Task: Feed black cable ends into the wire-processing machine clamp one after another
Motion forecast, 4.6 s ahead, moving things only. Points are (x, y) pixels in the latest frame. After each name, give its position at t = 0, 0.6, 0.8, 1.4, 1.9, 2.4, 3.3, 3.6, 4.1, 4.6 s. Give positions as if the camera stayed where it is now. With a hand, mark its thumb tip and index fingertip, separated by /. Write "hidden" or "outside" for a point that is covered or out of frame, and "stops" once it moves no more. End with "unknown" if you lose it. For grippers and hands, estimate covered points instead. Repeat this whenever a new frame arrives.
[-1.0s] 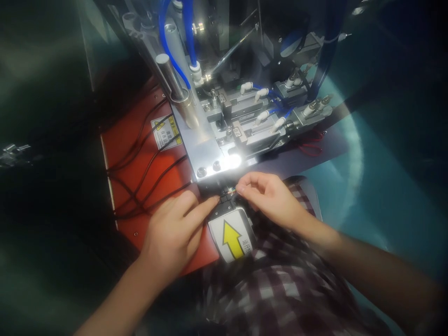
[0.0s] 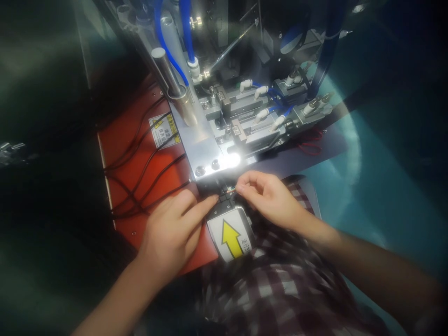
right hand: (237, 187)/(238, 194) (238, 187)/(239, 194) (239, 188)/(239, 194) (237, 190)/(237, 193) (237, 189)/(237, 190) (236, 188)/(236, 193) (238, 186)/(237, 192) (228, 188)/(229, 191) (238, 182)/(237, 188) (232, 188)/(237, 193)

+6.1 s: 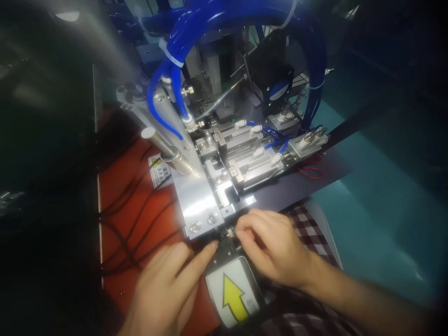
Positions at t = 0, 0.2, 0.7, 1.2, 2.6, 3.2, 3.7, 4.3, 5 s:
left hand: (190, 266)/(213, 245) (191, 268)/(213, 245) (190, 267)/(212, 245) (191, 265)/(213, 246) (192, 266)/(214, 245) (189, 266)/(211, 247) (187, 269)/(202, 252) stops
right hand: (243, 232)/(241, 240) (244, 228)/(242, 237) (239, 230)/(239, 237) (239, 222)/(241, 232) (236, 220)/(241, 234) (234, 228)/(238, 237) (236, 223)/(241, 239) (236, 233)/(240, 241) (238, 227)/(243, 238)

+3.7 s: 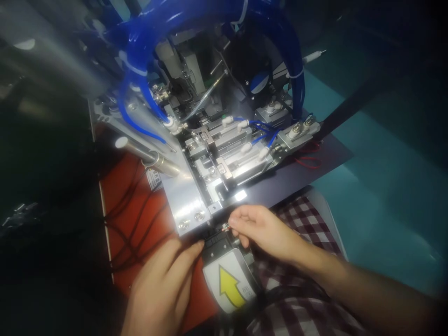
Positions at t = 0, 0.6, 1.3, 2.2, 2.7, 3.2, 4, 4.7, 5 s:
black cable with stripped end: (210, 239) (209, 239) (210, 239) (210, 239) (210, 239) (210, 238) (182, 264) (180, 267) (183, 261)
left hand: (185, 263)/(199, 247) (182, 265)/(198, 249) (182, 262)/(198, 248) (184, 264)/(199, 249) (184, 263)/(200, 247) (182, 263)/(198, 248) (162, 276)/(172, 270) (164, 277)/(177, 270) (166, 275)/(176, 268)
right hand: (229, 219)/(234, 233) (230, 227)/(233, 235) (231, 222)/(236, 232) (231, 229)/(236, 233) (231, 228)/(234, 233) (233, 220)/(233, 229) (229, 228)/(233, 233) (232, 228)/(241, 236) (226, 227)/(234, 235)

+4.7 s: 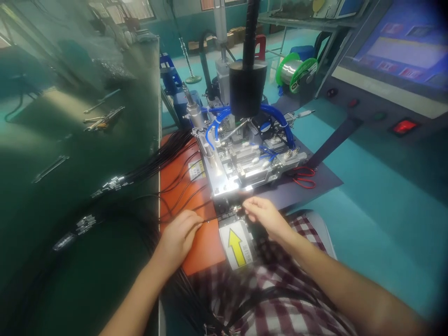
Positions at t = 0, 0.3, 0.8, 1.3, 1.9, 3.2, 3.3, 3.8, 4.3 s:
black cable with stripped end: (207, 220) (209, 219) (208, 221) (209, 219) (208, 219) (206, 211) (203, 203) stops
left hand: (198, 224)/(204, 225) (198, 224)/(203, 224) (200, 224)/(204, 223) (200, 225)/(204, 224) (200, 224)/(204, 225) (198, 216)/(201, 215) (198, 206)/(200, 208) (194, 202)/(199, 206) (204, 206)/(201, 194)
right hand: (241, 203)/(246, 212) (238, 205)/(241, 212) (245, 207)/(242, 210) (239, 204)/(245, 213) (269, 218)/(270, 228) (262, 254)/(266, 263) (261, 256)/(266, 265) (259, 266)/(265, 274) (255, 272)/(263, 279)

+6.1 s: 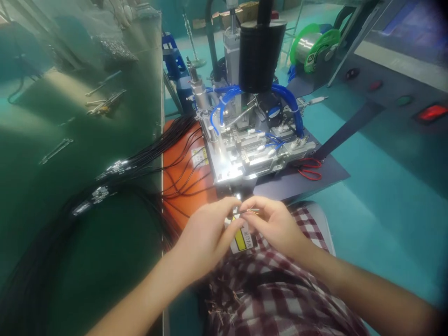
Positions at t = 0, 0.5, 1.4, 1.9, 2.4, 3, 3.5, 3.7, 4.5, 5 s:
black cable with stripped end: (239, 213) (232, 211) (226, 213) (225, 219) (223, 220) (223, 218) (222, 217) (219, 217) (224, 215) (225, 215)
left hand: (239, 221)/(242, 214) (234, 216)/(238, 209) (232, 213)/(230, 212) (229, 209)/(227, 212) (228, 207)/(226, 212) (224, 208)/(224, 213) (226, 207)/(224, 214) (220, 207)/(218, 218) (227, 214)/(225, 222) (228, 213)/(223, 223)
right hand: (242, 215)/(241, 216) (242, 211)/(242, 213) (233, 213)/(235, 219) (236, 215)/(236, 223) (234, 214)/(235, 223) (232, 212)/(234, 220) (231, 213)/(234, 221) (224, 214)/(226, 225) (231, 214)/(232, 218) (231, 215)/(233, 221)

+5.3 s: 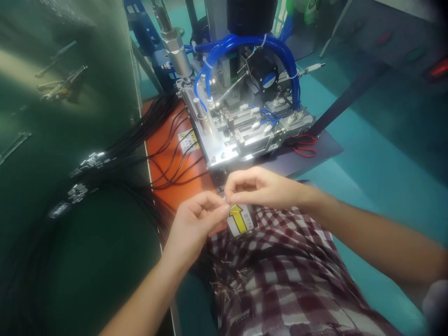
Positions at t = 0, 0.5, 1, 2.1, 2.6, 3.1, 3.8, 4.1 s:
black cable with stripped end: (225, 203) (222, 195) (223, 196) (226, 188) (223, 186) stops
left hand: (233, 207)/(224, 213) (225, 197)/(220, 204) (223, 203)/(226, 208) (231, 189)/(227, 192) (227, 192)/(221, 181) (218, 190)/(220, 187) (218, 193)/(222, 188) (218, 193)/(221, 188)
right hand: (232, 199)/(231, 205) (226, 189)/(225, 194) (227, 194)/(232, 202) (233, 185)/(235, 192) (234, 179)/(237, 183) (239, 174)/(237, 180) stops

